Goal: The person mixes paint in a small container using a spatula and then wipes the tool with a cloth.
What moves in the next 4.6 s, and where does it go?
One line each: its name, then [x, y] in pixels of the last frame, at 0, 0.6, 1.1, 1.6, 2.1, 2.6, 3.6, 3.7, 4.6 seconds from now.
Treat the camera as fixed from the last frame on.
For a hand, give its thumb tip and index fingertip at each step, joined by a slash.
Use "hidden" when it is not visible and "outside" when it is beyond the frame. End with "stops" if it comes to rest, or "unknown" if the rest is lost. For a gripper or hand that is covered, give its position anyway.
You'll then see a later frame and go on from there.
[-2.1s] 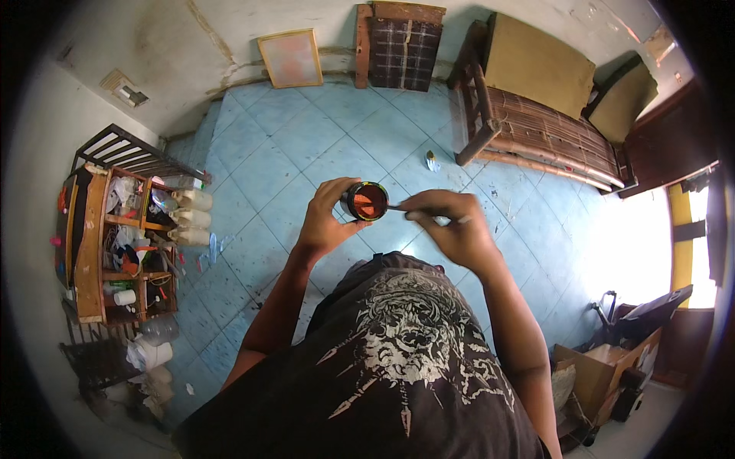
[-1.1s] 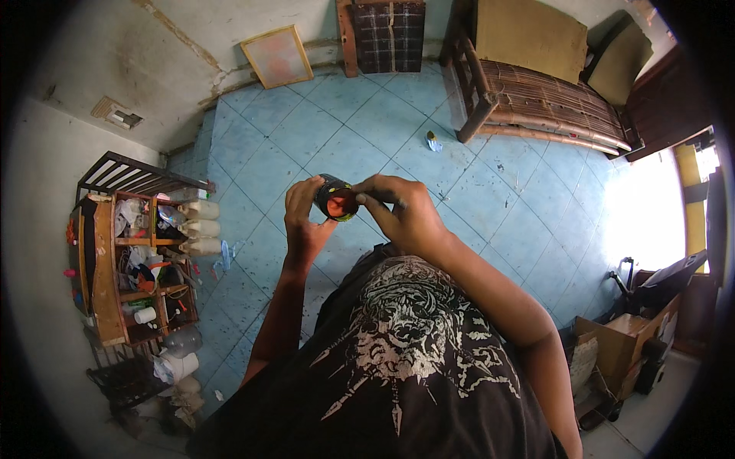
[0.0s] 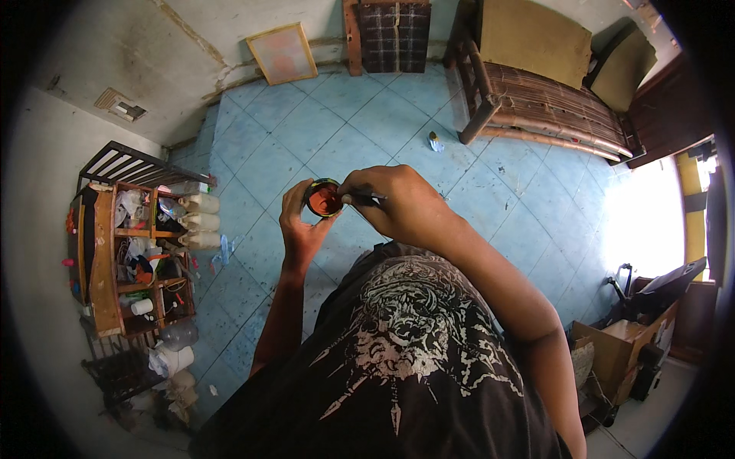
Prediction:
small black jar of orange paint: [324, 199] [313, 207] [301, 213] [313, 244] [303, 314] [249, 347] [171, 339] [164, 340] [135, 346]
long black spatula: [354, 199] [347, 198] [345, 198] [348, 235] [306, 316] [225, 352] [136, 329] [136, 334] [116, 339]
left hand: [338, 211]/[312, 182] [328, 220]/[306, 189] [318, 222]/[287, 195] [332, 252]/[300, 235] [322, 315]/[287, 313] [265, 349]/[237, 350] [177, 336]/[167, 342] [171, 339]/[160, 343] [140, 346]/[131, 346]
right hand: [358, 205]/[346, 192] [351, 208]/[336, 198] [347, 208]/[339, 202] [351, 242]/[344, 238] [305, 318]/[301, 316] [229, 357]/[227, 356] [135, 333]/[139, 333] [134, 335]/[138, 336] [118, 342]/[119, 344]

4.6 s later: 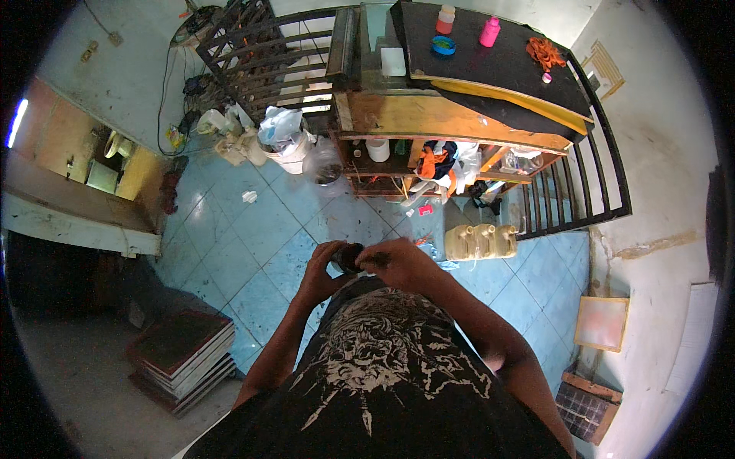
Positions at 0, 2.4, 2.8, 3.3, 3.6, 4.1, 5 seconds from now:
small black jar of orange paint: [348, 258] [365, 90] [365, 92] [365, 92] [364, 93] [364, 99] [358, 98]
long black spatula: [372, 259] [398, 114] [410, 122] [395, 119] [407, 121] [380, 114] [381, 113]
left hand: [354, 276]/[345, 242] [357, 107]/[358, 72] [356, 108]/[357, 74] [355, 107]/[357, 73] [355, 109]/[357, 75] [357, 115]/[358, 81] [347, 114]/[352, 78]
right hand: [368, 270]/[362, 262] [412, 118]/[415, 115] [433, 131]/[433, 132] [413, 123]/[414, 124] [426, 130]/[427, 130] [386, 125]/[388, 120] [383, 133]/[388, 122]

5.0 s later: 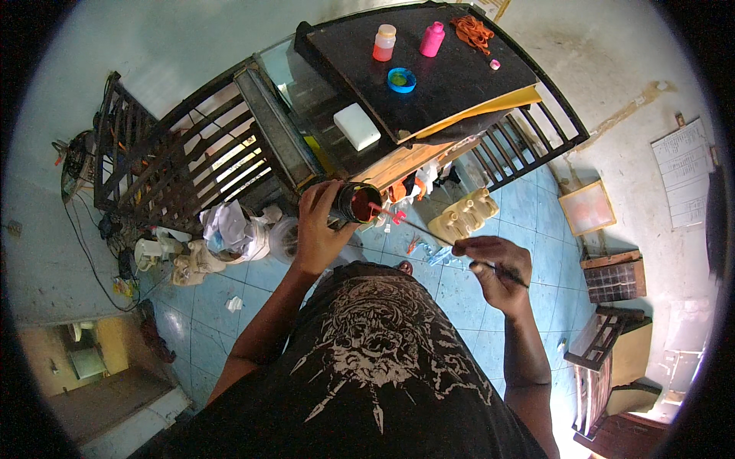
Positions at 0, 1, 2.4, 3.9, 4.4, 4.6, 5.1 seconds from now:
small black jar of orange paint: [357, 202] [356, 204] [350, 201] [365, 193] [363, 185] [353, 182] [359, 180]
long black spatula: [446, 243] [452, 232] [440, 231] [408, 187] [408, 197] [417, 208] [438, 190]
left hand: [352, 224]/[338, 182] [348, 225]/[338, 188] [348, 221]/[332, 186] [377, 213]/[348, 178] [382, 203]/[345, 171] [371, 197]/[335, 169] [374, 196]/[339, 166]
right hand: [465, 269]/[464, 255] [487, 236]/[481, 237] [476, 233]/[469, 231] [449, 217]/[438, 213] [439, 217]/[434, 214] [447, 227]/[444, 225] [477, 219]/[466, 212]

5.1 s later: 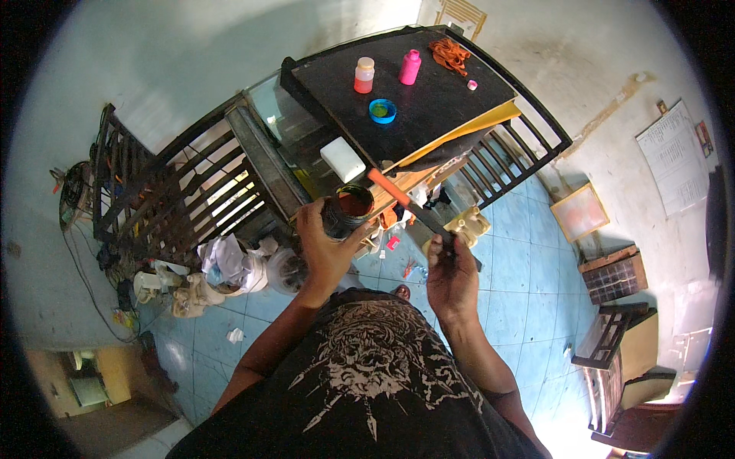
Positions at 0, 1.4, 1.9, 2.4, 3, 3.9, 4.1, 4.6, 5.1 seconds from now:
small black jar of orange paint: [347, 211] [364, 237] [366, 238] [362, 236] [348, 228] [351, 232] [354, 234] [351, 235] [348, 235]
long black spatula: [421, 215] [449, 252] [445, 252] [431, 240] [434, 237] [441, 254] [437, 249] [431, 258] [428, 250]
left hand: [362, 225]/[327, 199] [357, 251]/[353, 226] [360, 253]/[354, 225] [350, 248]/[346, 221] [339, 239]/[334, 213] [340, 243]/[337, 217] [346, 246]/[339, 219] stops
right hand: [460, 238]/[450, 234] [472, 246]/[466, 246] [455, 248]/[452, 249] [441, 237]/[442, 237] [438, 241]/[438, 236] [451, 256]/[450, 255] [442, 252]/[442, 251] [443, 253]/[440, 252] [429, 259]/[429, 249]

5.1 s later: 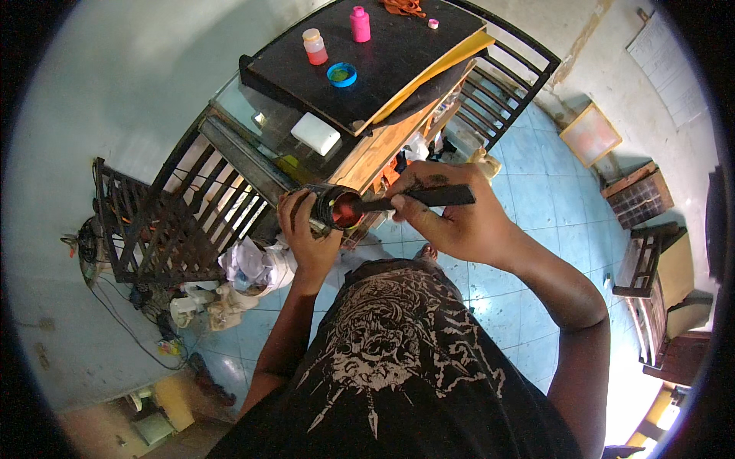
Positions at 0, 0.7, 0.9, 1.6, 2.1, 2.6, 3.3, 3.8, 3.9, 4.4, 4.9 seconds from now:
small black jar of orange paint: [334, 208] [325, 212] [323, 214] [318, 215] [316, 215] [316, 211] [308, 209] stops
long black spatula: [402, 202] [359, 216] [363, 221] [343, 216] [337, 210] [337, 202] [317, 194] [338, 201] [344, 202] [360, 209] [368, 198]
left hand: [339, 217]/[313, 195] [350, 221]/[316, 193] [345, 222]/[311, 195] [346, 227]/[315, 197] [338, 221]/[309, 193] [338, 222]/[311, 192] [331, 221]/[305, 192] [326, 218]/[294, 189] [325, 218]/[294, 189] [313, 212]/[281, 189] [312, 213]/[280, 192]
right hand: [405, 213]/[404, 201] [362, 222]/[352, 205] [361, 225]/[351, 206] [357, 221]/[338, 202] [344, 218]/[328, 202] [354, 216]/[321, 198] [340, 220]/[331, 209] [336, 214]/[327, 194] [340, 213]/[329, 195] [351, 220]/[336, 202] [373, 208]/[361, 193]

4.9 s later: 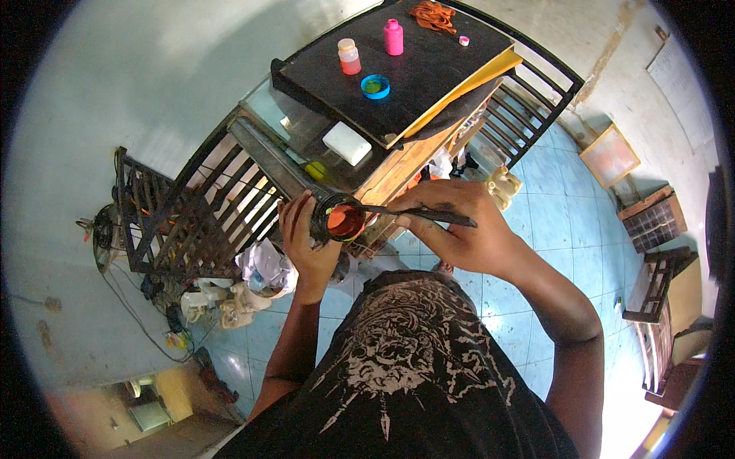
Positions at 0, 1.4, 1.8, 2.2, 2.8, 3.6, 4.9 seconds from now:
small black jar of orange paint: [336, 218] [341, 215] [338, 214] [338, 213] [337, 208] [331, 206] [365, 248]
long black spatula: [404, 212] [422, 224] [426, 226] [415, 234] [413, 215] [404, 216] [375, 245]
left hand: [341, 221]/[312, 198] [337, 222]/[321, 205] [336, 222]/[320, 204] [335, 219]/[318, 203] [329, 222]/[315, 197] [327, 213]/[309, 193] [392, 260]/[370, 223]
right hand: [408, 223]/[398, 207] [429, 234]/[425, 221] [433, 235]/[431, 227] [428, 235]/[425, 228] [415, 225]/[411, 215] [402, 222]/[398, 211] [383, 240]/[370, 232]

